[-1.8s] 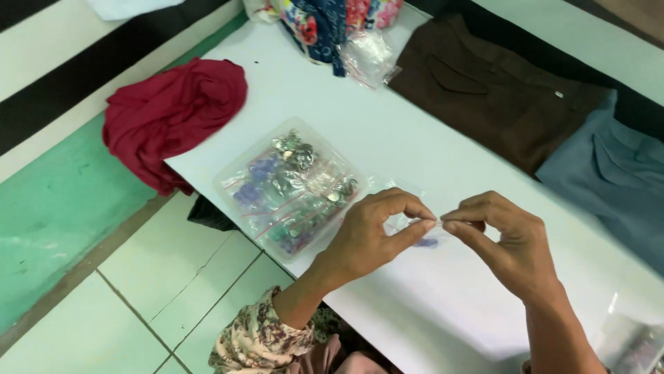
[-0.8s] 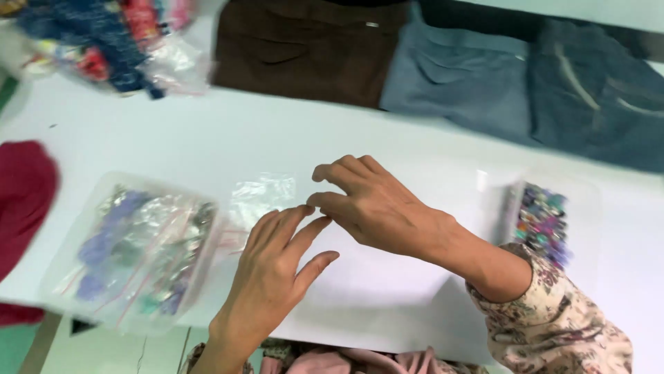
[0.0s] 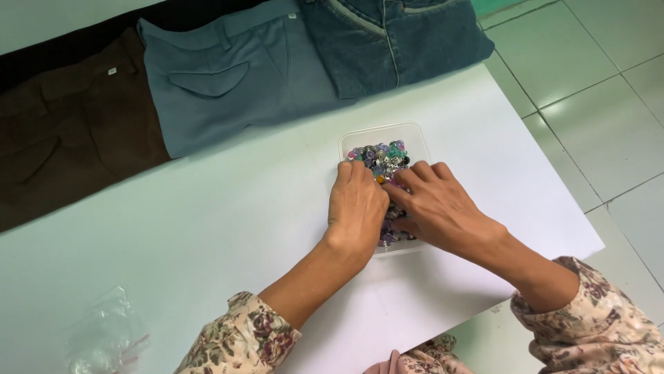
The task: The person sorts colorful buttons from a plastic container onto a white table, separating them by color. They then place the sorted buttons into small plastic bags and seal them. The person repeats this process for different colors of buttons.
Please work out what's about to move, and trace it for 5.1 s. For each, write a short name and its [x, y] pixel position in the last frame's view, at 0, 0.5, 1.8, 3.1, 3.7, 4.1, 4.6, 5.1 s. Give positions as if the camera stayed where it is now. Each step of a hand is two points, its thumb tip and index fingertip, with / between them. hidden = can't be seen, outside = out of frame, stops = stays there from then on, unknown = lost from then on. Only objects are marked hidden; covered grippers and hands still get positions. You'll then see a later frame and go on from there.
left hand: [361, 209]/[361, 199] [346, 218]/[350, 205] [359, 195]/[361, 190] [238, 255]/[236, 247] [354, 202]/[351, 205] [371, 178]/[371, 182] [372, 184]/[373, 186] [289, 247]/[282, 237]
right hand: [399, 225]/[391, 192] [415, 217]/[413, 194] [398, 199]/[396, 193] [267, 242]/[267, 238] [399, 183]/[396, 177] [407, 182]/[401, 176] [408, 185]/[401, 176] [313, 236]/[308, 226]

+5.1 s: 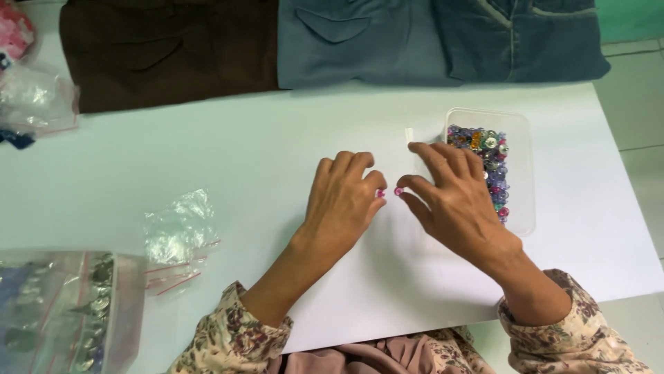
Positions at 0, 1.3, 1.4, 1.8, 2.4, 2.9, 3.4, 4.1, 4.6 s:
pink button: [380, 193] [329, 216] stops
pink button: [398, 191] [340, 219] stops
pink button: hidden hidden hidden hidden hidden [380, 211] [330, 244] [321, 247] [321, 247]
pink button: hidden hidden hidden hidden hidden [408, 210] [339, 243] stops
left hand: [378, 201]/[376, 189] [454, 185]/[451, 186] [449, 186]/[446, 187] [443, 186]/[443, 182] [447, 186]/[453, 179] [378, 216]/[381, 202] [326, 251]/[326, 240] [448, 205]/[461, 209] [463, 189]/[465, 198]
right hand: [405, 196]/[406, 185] [475, 198]/[472, 193] [471, 199]/[468, 191] [467, 200]/[467, 191] [480, 195]/[477, 182] [411, 211]/[413, 204] [347, 243]/[342, 238] [493, 186]/[495, 188] [523, 185]/[510, 196]

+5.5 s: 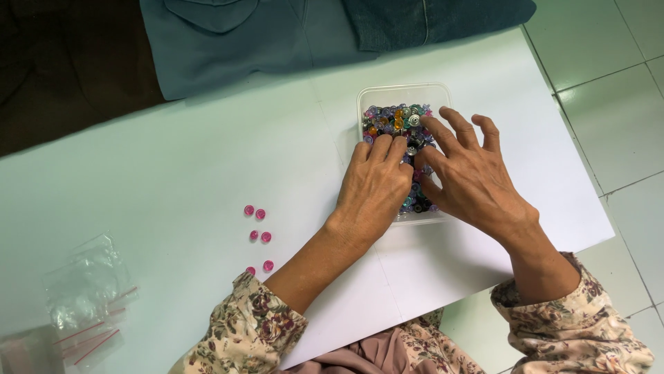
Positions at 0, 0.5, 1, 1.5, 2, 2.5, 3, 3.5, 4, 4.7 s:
pink button: hidden [361, 214] [268, 297] hidden hidden hidden hidden [272, 273] stops
pink button: hidden [382, 201] [278, 294] [276, 288] stops
pink button: hidden hidden hidden hidden hidden hidden hidden [304, 168] [257, 187] hidden
pink button: hidden hidden hidden hidden hidden hidden hidden hidden [268, 189] [255, 190]
left hand: [384, 172]/[393, 183] [359, 220]/[354, 209] [263, 301]/[260, 296] [247, 299]/[248, 282] [355, 207]/[371, 209] [390, 142]/[398, 148] [381, 142]/[394, 145] [304, 172]/[302, 164] [253, 192]/[255, 182] [137, 259]/[132, 243]
right hand: [423, 172]/[429, 163] [383, 202]/[384, 191] [282, 293]/[277, 283] [278, 296]/[271, 282] [420, 182]/[424, 178] [425, 163]/[432, 175] [426, 172]/[423, 165] [418, 161]/[426, 160] [275, 191]/[268, 184] [175, 237]/[165, 230]

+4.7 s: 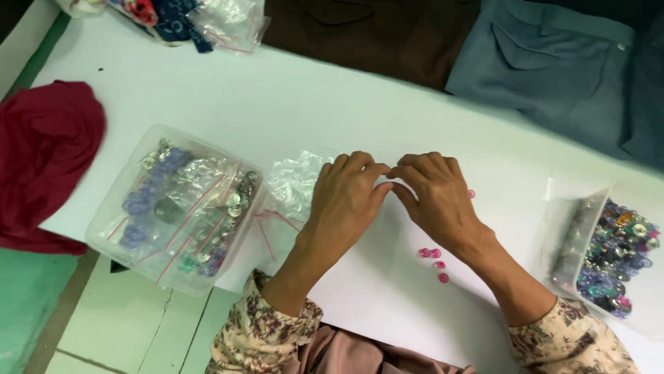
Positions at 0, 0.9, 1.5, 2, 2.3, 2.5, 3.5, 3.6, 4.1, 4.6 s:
small clear zip bag with red seal: hidden [284, 226] [417, 202] [478, 174] [474, 177] [471, 177] [457, 174] [455, 175] [453, 184] [455, 191]
pink button: hidden [461, 188] [461, 188] [461, 188] [461, 188] [461, 188] [461, 188] [461, 188] [472, 180] hidden
pink button: [471, 193] [471, 193] [471, 193] [471, 193] [471, 193] [471, 193] [471, 193] [471, 193] [482, 183] hidden
left hand: [387, 185]/[385, 171] [284, 227]/[290, 211] [413, 200]/[414, 188] [477, 175]/[465, 173] [477, 183]/[465, 179] [476, 183]/[464, 176] [469, 204]/[475, 158] [466, 205]/[471, 160] [466, 212]/[469, 170] [470, 218]/[469, 175]
right hand: [395, 186]/[394, 176] [299, 228]/[304, 215] [425, 206]/[413, 200] [492, 185]/[500, 169] [485, 184]/[494, 170] [481, 184]/[485, 175] [493, 178]/[488, 172] [483, 188]/[476, 174] [479, 190]/[472, 176] [484, 189]/[479, 175]

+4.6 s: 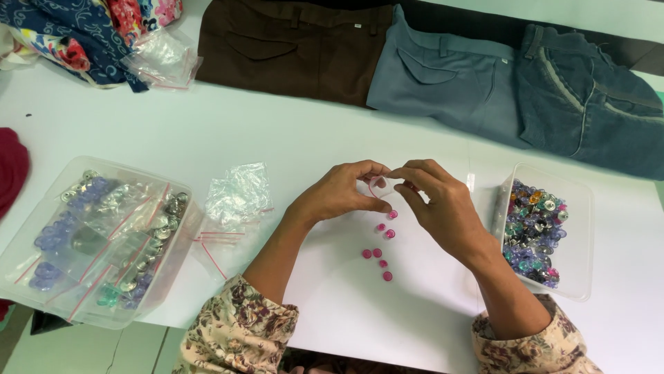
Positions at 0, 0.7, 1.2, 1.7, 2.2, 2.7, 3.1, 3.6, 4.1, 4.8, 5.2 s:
small clear zip bag with red seal: [378, 193] [370, 195] [378, 199] [372, 188] [373, 191] [380, 203] [362, 184] [365, 188] [373, 210] [369, 194] [373, 197]
pink button: [392, 215] [395, 200] [397, 186] hidden hidden hidden hidden hidden hidden hidden hidden
pink button: [390, 234] [390, 234] [390, 234] [390, 234] [392, 215] [395, 193] hidden hidden hidden hidden hidden
pink button: [366, 253] [366, 253] [366, 253] [366, 253] [366, 253] [366, 253] [366, 253] [367, 250] [387, 208] hidden hidden
pink button: [377, 252] [377, 252] [377, 252] [377, 252] [377, 252] [377, 252] [377, 252] [385, 232] [395, 207] hidden hidden
left hand: [392, 215]/[389, 178] [388, 213]/[386, 177] [392, 219]/[390, 184] [384, 206]/[383, 170] [385, 210]/[385, 173] [390, 227]/[393, 190] [375, 203]/[379, 171] [377, 210]/[379, 174] [379, 235]/[393, 204] [379, 220]/[389, 177] [381, 223]/[392, 181]
right hand: [401, 188]/[393, 174] [393, 217]/[388, 212] [399, 193]/[396, 180] [395, 224]/[385, 218] [388, 232]/[379, 227] [397, 200]/[391, 186] [386, 239]/[376, 232] [373, 259]/[366, 256] [393, 219]/[378, 200] [387, 276]/[380, 267] [383, 272]/[384, 270]

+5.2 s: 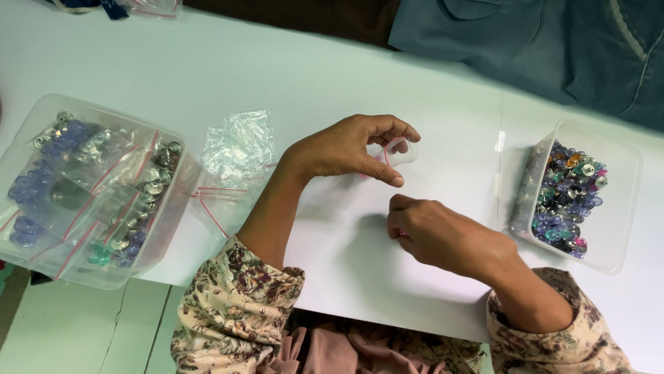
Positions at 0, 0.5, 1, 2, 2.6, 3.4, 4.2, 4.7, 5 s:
small clear zip bag with red seal: [392, 157] [395, 172] [406, 166] [414, 121] [415, 133] [415, 126] [419, 126] [423, 133] [423, 134]
left hand: [401, 187]/[415, 140] [406, 200]/[418, 171] [409, 161]/[430, 127] [407, 154]/[406, 110] [407, 131]/[403, 131] [407, 138]/[404, 132] [413, 136]/[406, 136] [414, 142]/[408, 138] [414, 142]/[408, 138]
right hand: [398, 240]/[398, 238] [421, 173]/[412, 161] [425, 172]/[427, 161] [405, 134]/[406, 139] [419, 133]/[416, 134] [414, 135]/[412, 140] [421, 132]/[415, 143] [419, 134]/[416, 138] [415, 135]/[411, 140]

